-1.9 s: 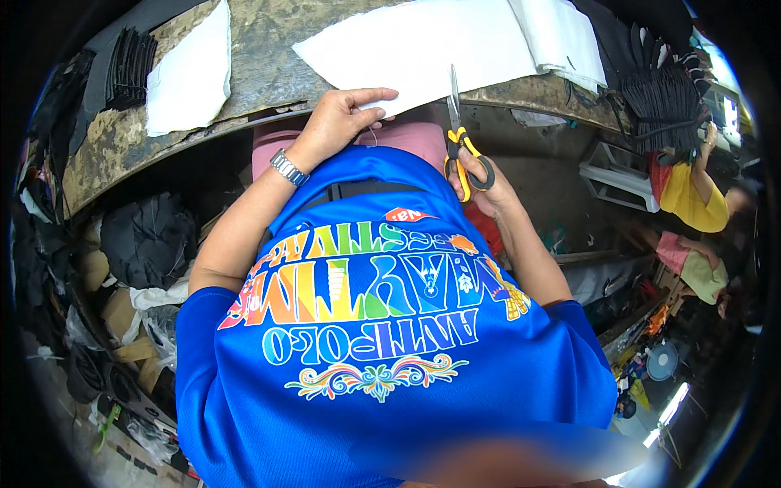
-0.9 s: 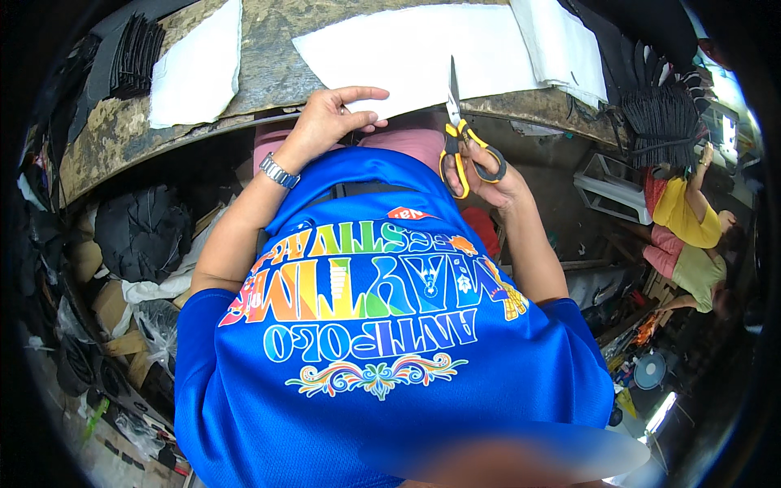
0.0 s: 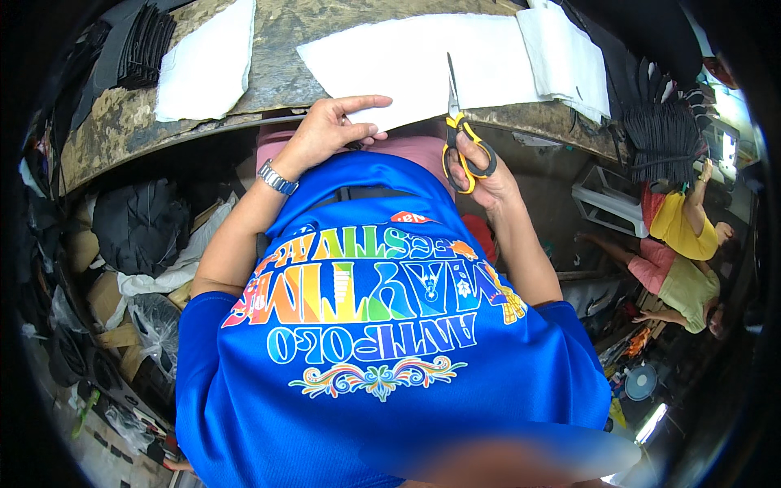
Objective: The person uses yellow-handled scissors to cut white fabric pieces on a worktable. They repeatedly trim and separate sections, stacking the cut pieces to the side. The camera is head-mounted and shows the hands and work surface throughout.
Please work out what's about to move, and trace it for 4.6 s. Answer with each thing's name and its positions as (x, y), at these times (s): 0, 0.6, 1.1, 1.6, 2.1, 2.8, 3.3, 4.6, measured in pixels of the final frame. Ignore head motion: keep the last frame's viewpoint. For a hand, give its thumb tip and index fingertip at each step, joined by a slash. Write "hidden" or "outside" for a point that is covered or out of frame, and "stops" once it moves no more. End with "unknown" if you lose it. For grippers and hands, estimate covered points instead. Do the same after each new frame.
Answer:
yellow-handled scissors: (456, 122) (446, 113) (437, 112) (432, 107) (432, 87) (431, 67) (430, 87) (523, 123)
pointed white fabric piece: (382, 66) (372, 66) (361, 65) (359, 68) (358, 70) (356, 77) (355, 76) (488, 26)
left hand: (374, 132)/(386, 104) (366, 132)/(379, 101) (352, 129)/(363, 95) (351, 138)/(363, 105) (352, 139)/(364, 109) (351, 140)/(365, 112) (348, 153)/(360, 105) (456, 31)/outside
right hand: (461, 130)/(452, 153) (459, 115)/(440, 143) (451, 115)/(434, 144) (438, 107)/(427, 139) (434, 90)/(427, 110) (441, 64)/(430, 83) (432, 102)/(432, 123) (541, 157)/(488, 148)

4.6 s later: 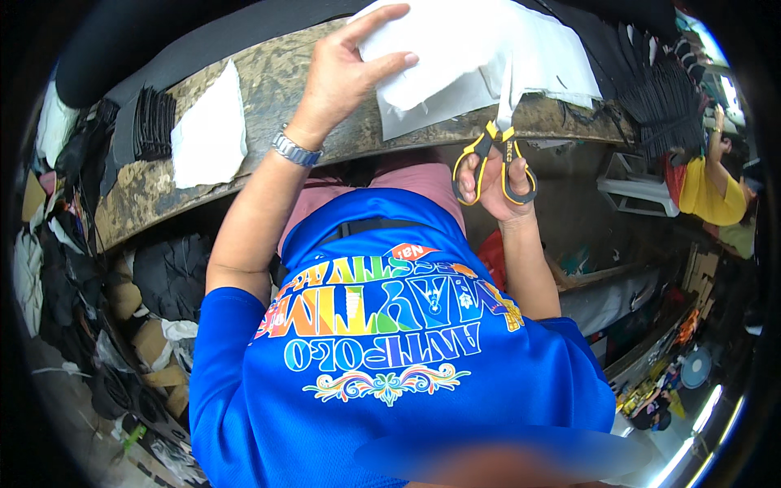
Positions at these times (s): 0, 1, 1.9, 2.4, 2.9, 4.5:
yellow-handled scissors: (502, 131) (457, 149) (451, 150) (448, 148) (448, 149) (435, 135)
pointed white fabric piece: (437, 46) (386, 71) (369, 63) (374, 69) (376, 82) (374, 85)
left hand: (409, 61)/(406, 16) (377, 98)/(375, 74) (361, 93)/(360, 64) (357, 96)/(362, 70) (368, 105)/(366, 78) (360, 108)/(357, 75)
right hand: (527, 160)/(475, 164) (492, 164)/(441, 185) (489, 163)/(439, 186) (489, 160)/(437, 186) (492, 160)/(434, 185) (485, 141)/(420, 169)

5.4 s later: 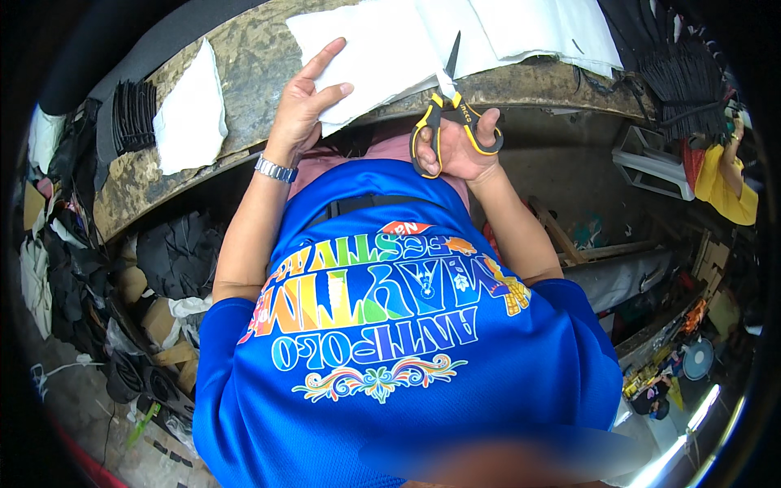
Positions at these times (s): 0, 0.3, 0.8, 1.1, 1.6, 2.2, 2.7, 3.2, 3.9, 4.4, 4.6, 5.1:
pointed white fabric piece: (369, 57) (371, 57) (375, 64) (379, 68) (373, 68) (378, 72) (377, 71) (380, 70) (382, 72) (375, 79) (368, 79) (370, 88)
left hand: (352, 88)/(343, 42) (356, 94)/(349, 47) (355, 103)/(353, 54) (356, 108)/(356, 57) (353, 107)/(351, 56) (356, 115)/(354, 63) (353, 116)/(351, 66) (356, 113)/(355, 62) (362, 115)/(358, 63) (360, 121)/(360, 68) (353, 119)/(351, 66) (350, 136)/(352, 82)
right hand: (507, 110)/(429, 137) (491, 108)/(443, 135) (505, 113)/(431, 138) (515, 110)/(436, 132) (509, 115)/(445, 152) (502, 105)/(432, 127) (505, 111)/(438, 138) (508, 113)/(438, 137) (512, 116)/(445, 140) (494, 108)/(443, 137) (492, 112)/(443, 146) (497, 105)/(440, 132)

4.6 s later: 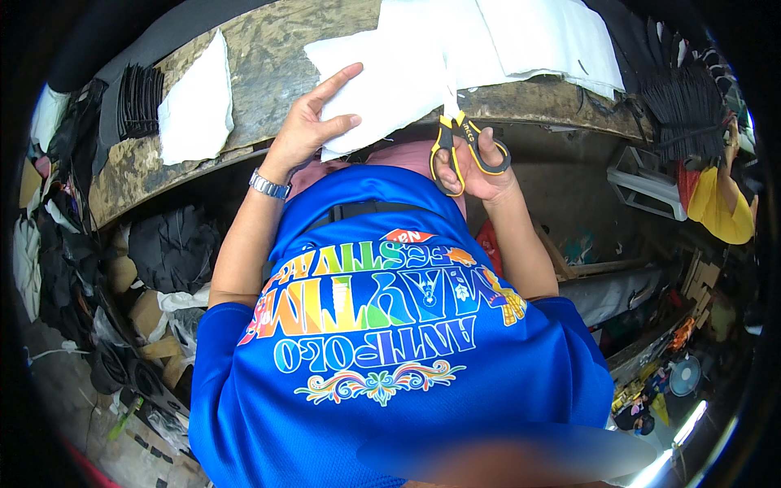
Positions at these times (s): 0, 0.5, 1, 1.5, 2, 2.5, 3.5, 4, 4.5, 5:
yellow-handled scissors: (454, 118) (458, 108) (472, 104) (464, 96) (473, 101) (477, 109) (529, 94) (457, 143) stops
pointed white fabric piece: (379, 85) (381, 94) (367, 101) (199, 171) (216, 103) (194, 93) (196, 101) stops
long folded white fabric strip: (514, 41) (514, 41) (514, 41) (514, 41) (514, 41) (514, 41) (482, 32) (468, 27) stops
squarish white fabric piece: hidden hidden hidden hidden hidden hidden (363, 37) (333, 47) stops
left hand: (360, 124)/(361, 70) (355, 141)/(361, 87) (343, 133)/(349, 91) (154, 138)/(189, 97) (218, 48)/(216, 47) (242, 69)/(219, 43) (316, 59)/(307, 57) (407, 99)/(406, 68) (382, 88)/(384, 63) (390, 78)/(388, 71)
right hand: (496, 126)/(446, 156) (502, 120)/(443, 143) (493, 112)/(463, 123) (466, 110)/(454, 120) (472, 117)/(465, 129) (468, 125)/(465, 133) (546, 105)/(513, 116) (462, 157)/(465, 184) (467, 150)/(457, 168) (471, 154)/(457, 174)

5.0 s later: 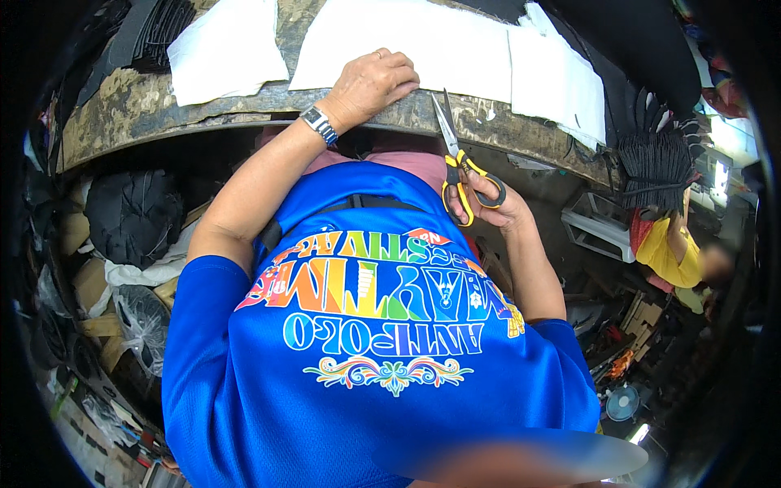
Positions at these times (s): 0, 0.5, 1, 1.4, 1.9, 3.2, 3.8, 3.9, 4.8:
yellow-handled scissors: (458, 161) (461, 127) (461, 125) (460, 116) (462, 116) (453, 92) (450, 67) (452, 69) (438, 44)
long folded white fabric strip: (494, 61) (493, 61) (490, 60) (494, 61) (493, 58) (505, 65) (506, 61) stops
right hand: (472, 174)/(450, 189) (471, 134)/(460, 159) (467, 133)/(467, 160) (472, 121)/(461, 145) (470, 123)/(469, 152) (458, 93)/(452, 111) (452, 71)/(446, 88) (447, 78)/(447, 96) (432, 48)/(439, 67)

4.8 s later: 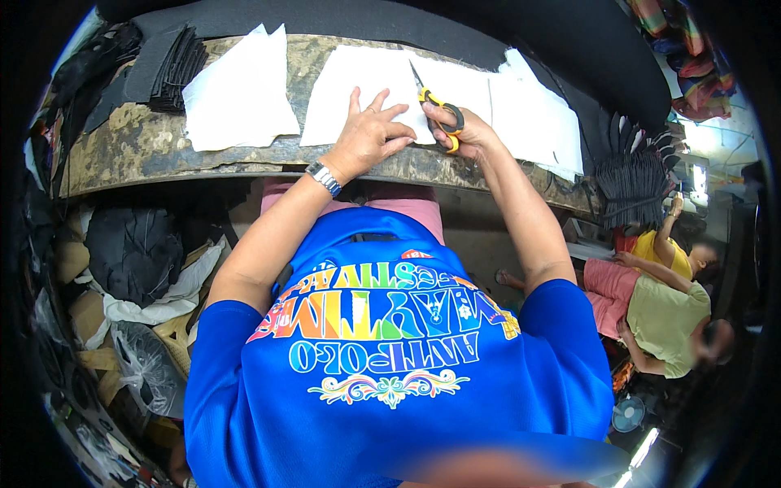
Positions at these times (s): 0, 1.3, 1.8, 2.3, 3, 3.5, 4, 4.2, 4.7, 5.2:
yellow-handled scissors: (427, 98) (444, 174) (430, 185) (429, 183) (434, 184) (431, 182) (428, 166) (421, 154) (420, 159) (421, 152)
squarish white fabric piece: (364, 94) (393, 63) (355, 68) (357, 66) (357, 66) (358, 66) (365, 68) (366, 69) (370, 72) (379, 77)
left hand: (405, 142)/(411, 134) (376, 62)/(365, 18) (387, 102)/(374, 81) (390, 99)/(379, 80) (395, 102)/(386, 83) (396, 102)/(389, 83) (404, 109)/(397, 85) (405, 113)/(397, 86) (405, 114)/(390, 80) (405, 125)/(392, 82)
right hand: (422, 103)/(428, 119) (437, 187)/(429, 203) (456, 204)/(421, 218) (454, 201)/(417, 206) (457, 201)/(423, 214) (453, 199)/(422, 216) (456, 183)/(416, 201) (456, 165)/(397, 184) (457, 171)/(403, 199) (455, 160)/(398, 184)

